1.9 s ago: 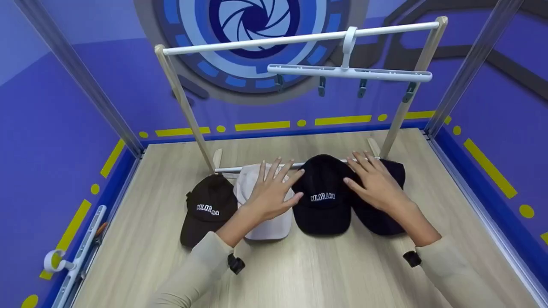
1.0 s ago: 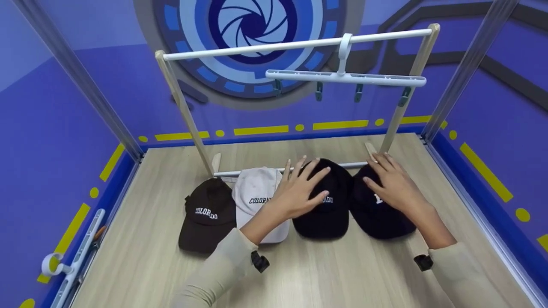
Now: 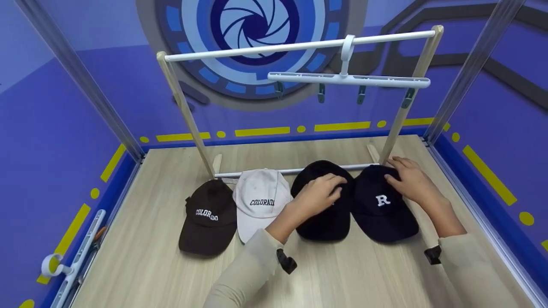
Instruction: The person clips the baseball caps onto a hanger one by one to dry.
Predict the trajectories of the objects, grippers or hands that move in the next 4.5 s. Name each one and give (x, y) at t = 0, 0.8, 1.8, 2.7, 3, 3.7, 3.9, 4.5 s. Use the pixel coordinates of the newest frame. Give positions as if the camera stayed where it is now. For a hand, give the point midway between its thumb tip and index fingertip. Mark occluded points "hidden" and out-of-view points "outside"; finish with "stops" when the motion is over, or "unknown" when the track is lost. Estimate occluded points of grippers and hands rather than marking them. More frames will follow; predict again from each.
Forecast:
navy cap with white R: (384, 204) (384, 204) (384, 204) (385, 204) (385, 204) (387, 205) (388, 205) (394, 200)
left hand: (346, 187) (358, 185) (362, 181) (365, 184) (363, 186) (364, 185) (366, 184) (368, 182)

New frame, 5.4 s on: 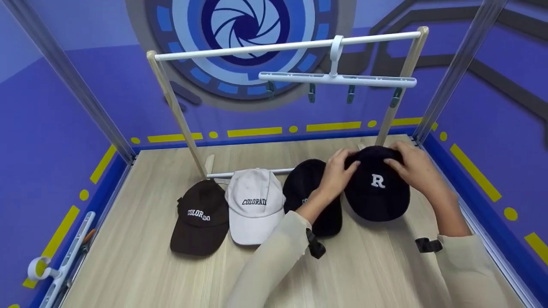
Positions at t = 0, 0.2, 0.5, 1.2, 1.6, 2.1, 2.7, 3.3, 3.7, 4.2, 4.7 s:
navy cap with white R: (377, 184) (372, 184) (368, 183) (369, 183) (370, 180) (372, 174) (372, 161) (373, 158) (378, 156) (383, 152) (380, 152)
left hand: (362, 159) (361, 161) (359, 161) (366, 155) (368, 152) (369, 148) (374, 131) (378, 125) (381, 124) (390, 104) (399, 99)
right hand: (388, 160) (383, 160) (378, 160) (383, 154) (385, 150) (388, 143) (394, 129) (397, 126) (400, 125) (406, 124) (403, 121)

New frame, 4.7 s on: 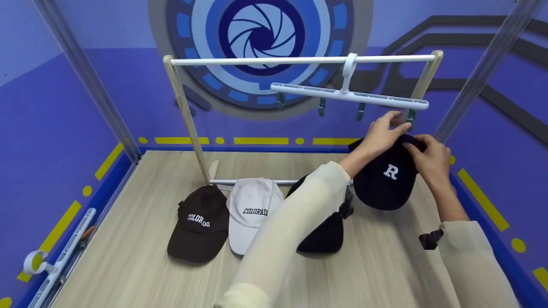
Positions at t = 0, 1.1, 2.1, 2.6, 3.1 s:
navy cap with white R: (387, 172) (395, 176) (396, 182) (394, 178) (398, 179)
left hand: (409, 120) (413, 130) stops
right hand: (412, 142) (420, 148) (415, 154) (416, 150) (420, 148)

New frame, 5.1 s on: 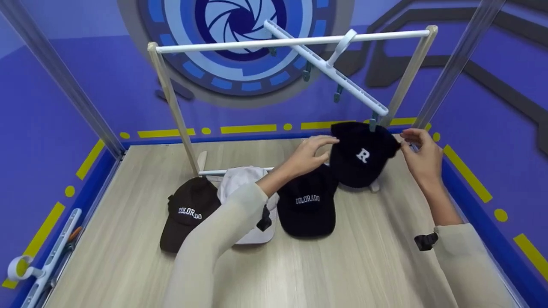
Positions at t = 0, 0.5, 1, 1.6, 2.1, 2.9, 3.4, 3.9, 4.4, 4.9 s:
left hand: (338, 150) (319, 161) (304, 169) (296, 177) (294, 180) (296, 171) (299, 171) stops
right hand: (405, 140) (386, 154) (362, 167) (343, 174) (328, 176) (322, 174) (321, 170) (321, 166) (318, 165) (314, 169)

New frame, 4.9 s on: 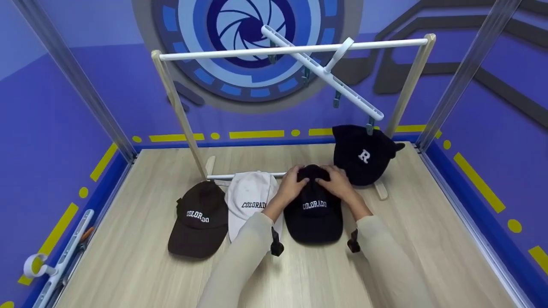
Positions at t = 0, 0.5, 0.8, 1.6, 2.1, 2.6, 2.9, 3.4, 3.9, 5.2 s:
black COLORADO cap: (313, 204) (312, 208) (311, 209) (312, 211) (312, 212) (314, 211) (317, 211) (322, 207) (318, 199) (320, 189)
left hand: (309, 174) (309, 179) (309, 181) (309, 182) (309, 182) (310, 179) (311, 178) (317, 177) (323, 168) (322, 160)
right hand: (321, 175) (324, 180) (326, 181) (329, 179) (329, 177) (330, 172) (332, 170) (337, 166) (340, 161) (335, 160)

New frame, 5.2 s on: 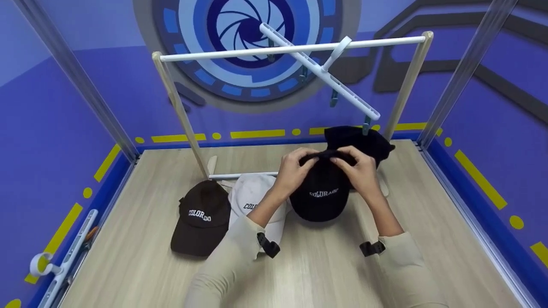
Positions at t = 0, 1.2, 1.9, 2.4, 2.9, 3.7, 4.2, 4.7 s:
black COLORADO cap: (320, 187) (318, 184) (317, 173) (321, 164) (321, 160) (320, 152) (322, 152) (323, 157)
left hand: (322, 158) (322, 156) (324, 143) (331, 134) (332, 129) (336, 120) (328, 102) (337, 97)
right hand: (335, 158) (333, 157) (334, 146) (341, 136) (343, 131) (345, 124) (348, 126) (346, 132)

